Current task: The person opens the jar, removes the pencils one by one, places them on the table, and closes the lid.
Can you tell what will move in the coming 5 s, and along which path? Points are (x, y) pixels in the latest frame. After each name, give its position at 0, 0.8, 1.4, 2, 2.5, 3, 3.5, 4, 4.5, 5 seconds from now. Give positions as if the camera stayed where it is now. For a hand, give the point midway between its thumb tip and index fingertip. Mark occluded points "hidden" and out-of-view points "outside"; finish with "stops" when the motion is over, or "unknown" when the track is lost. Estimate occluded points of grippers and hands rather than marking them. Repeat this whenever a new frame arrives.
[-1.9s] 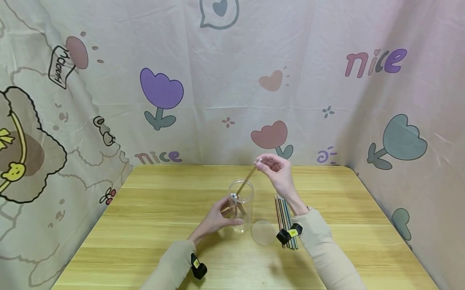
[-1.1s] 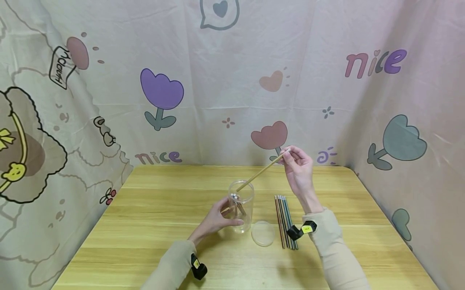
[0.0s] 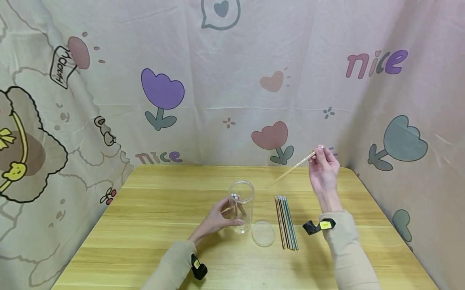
yellow pencil: (292, 168) (308, 185) (305, 201) (302, 210) (300, 215) (298, 217) (297, 220) stops
right hand: (314, 147) (313, 156) (301, 172) (295, 181) (291, 186) (289, 190) (286, 194) (285, 196) (284, 198) (282, 199)

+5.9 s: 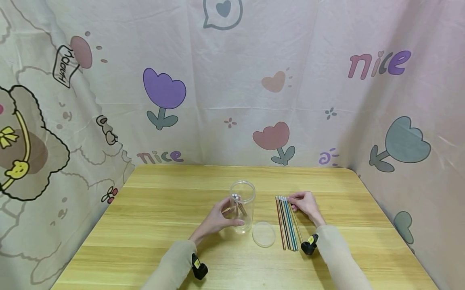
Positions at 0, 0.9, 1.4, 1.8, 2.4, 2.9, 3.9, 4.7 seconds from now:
right hand: (283, 200) (282, 201) (283, 198) (284, 196) (280, 185) (268, 176) (238, 193) (232, 198)

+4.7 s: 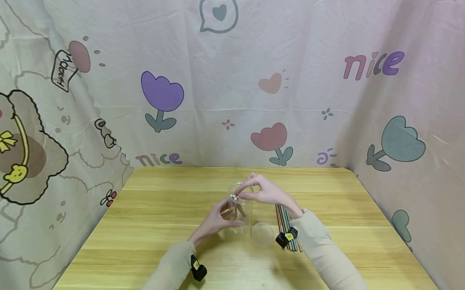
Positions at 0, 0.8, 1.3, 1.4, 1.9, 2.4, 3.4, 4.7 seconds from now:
red pencil: hidden hidden (238, 210) (238, 210) (239, 208) (241, 203) (245, 191) (266, 173)
right hand: (230, 199) (228, 199) (227, 196) (227, 197) (228, 196) (232, 189) (245, 173) (279, 156)

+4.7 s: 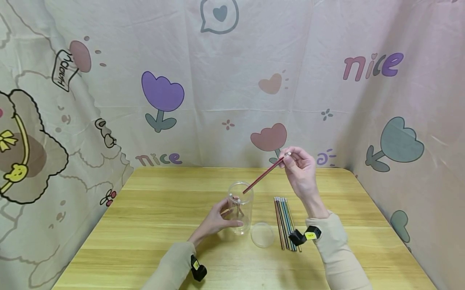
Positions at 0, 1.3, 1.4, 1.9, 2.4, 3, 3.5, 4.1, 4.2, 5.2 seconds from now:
red pencil: (266, 173) (291, 176) (292, 179) (297, 189) (301, 197) (301, 206) (301, 212) (300, 217) (300, 217) (297, 222)
right hand: (279, 156) (299, 152) (299, 153) (297, 161) (296, 169) (294, 178) (292, 185) (289, 190) unknown

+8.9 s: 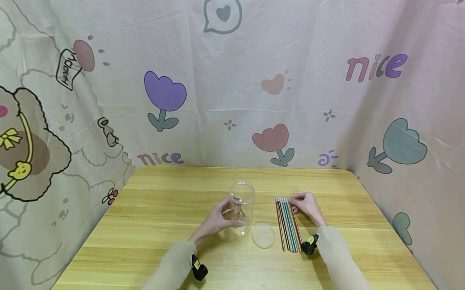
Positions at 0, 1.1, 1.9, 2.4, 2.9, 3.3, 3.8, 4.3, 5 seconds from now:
right hand: (284, 202) (279, 183) (253, 187) (241, 196) (234, 205) (234, 206) (238, 204) (238, 206) (237, 208)

